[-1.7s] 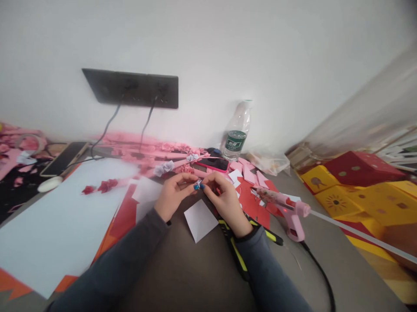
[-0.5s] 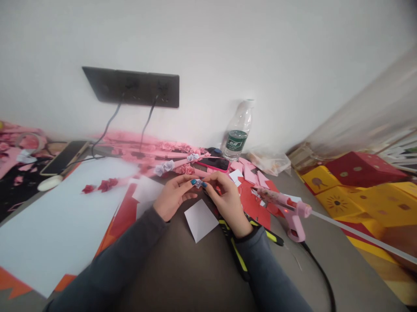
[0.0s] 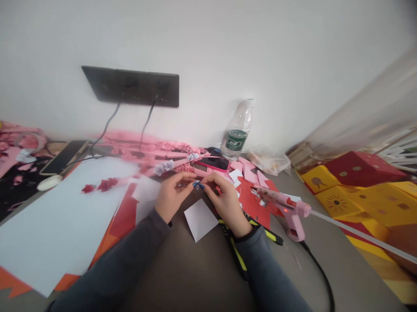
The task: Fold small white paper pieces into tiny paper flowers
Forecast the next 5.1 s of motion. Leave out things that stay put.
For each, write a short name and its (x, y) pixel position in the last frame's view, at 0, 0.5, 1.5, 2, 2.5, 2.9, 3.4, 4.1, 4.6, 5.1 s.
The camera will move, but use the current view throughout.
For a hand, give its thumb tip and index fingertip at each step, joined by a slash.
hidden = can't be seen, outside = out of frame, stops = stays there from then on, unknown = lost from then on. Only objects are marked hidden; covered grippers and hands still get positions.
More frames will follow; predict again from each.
left hand: (194, 184)/(197, 178) (197, 184)/(197, 177) (198, 186)/(200, 181) (200, 188)/(202, 183) (200, 183)/(197, 179) (200, 185)/(199, 178) (203, 188)/(203, 180) (197, 183)/(196, 183) stops
right hand: (204, 184)/(202, 187) (205, 181)/(205, 182) (204, 181)/(206, 183) (206, 181)/(208, 184) (208, 178)/(210, 183) (204, 180)/(204, 184) (206, 182)/(210, 184) (205, 181)/(206, 181) (205, 181)/(203, 182) (205, 181)/(203, 179)

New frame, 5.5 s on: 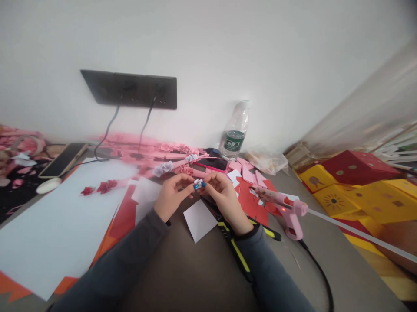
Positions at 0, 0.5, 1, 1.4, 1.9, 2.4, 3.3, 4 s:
tiny white paper flower: (199, 184) (198, 184) (199, 184) (199, 184) (200, 188) (201, 183) (181, 171) (191, 193)
left hand: (197, 185)/(195, 183) (194, 183)/(194, 180) (196, 185)/(195, 185) (195, 187)/(194, 186) (201, 188)/(195, 188) (199, 184)/(196, 181) (182, 170)/(178, 164) (191, 188)/(194, 186)
right hand: (201, 183)/(204, 182) (202, 181)/(200, 180) (204, 181)/(202, 182) (203, 181)/(201, 181) (203, 182)/(202, 185) (205, 179)/(205, 181) (216, 173)/(212, 174) (212, 174)/(207, 176)

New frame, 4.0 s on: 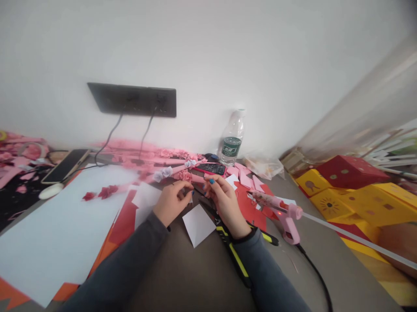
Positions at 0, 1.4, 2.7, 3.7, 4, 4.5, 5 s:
small white paper square: (199, 225) (189, 188) (199, 196) (198, 194) (198, 194) (195, 190) (200, 196)
left hand: (190, 192)/(193, 191) (190, 183)/(187, 172) (194, 190)/(201, 190) (191, 187)/(197, 188) (189, 187)/(193, 191) (186, 185)/(191, 187) (192, 192)/(185, 202)
right hand: (210, 179)/(205, 181) (193, 199)/(190, 201) (198, 190)/(204, 195) (199, 188)/(199, 192) (199, 187)/(201, 193) (209, 180)/(204, 200) (201, 185)/(203, 199)

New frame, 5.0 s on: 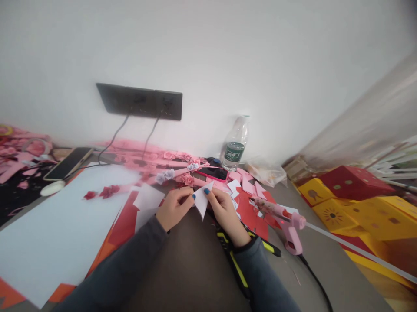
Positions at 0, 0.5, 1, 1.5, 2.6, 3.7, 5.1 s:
small white paper square: (202, 200) (199, 191) (196, 188) (196, 190) (204, 200) (195, 185) (200, 189)
left hand: (195, 195)/(187, 205) (191, 189)/(185, 201) (188, 186)/(182, 197) (187, 185)/(182, 197) (194, 195)/(187, 206) (189, 187)/(186, 199) (193, 189)/(190, 194)
right hand: (204, 189)/(205, 203) (193, 202)/(193, 207) (193, 204)/(194, 216) (191, 208)/(196, 221) (207, 187)/(210, 201) (202, 191)/(207, 207) (201, 194)/(208, 196)

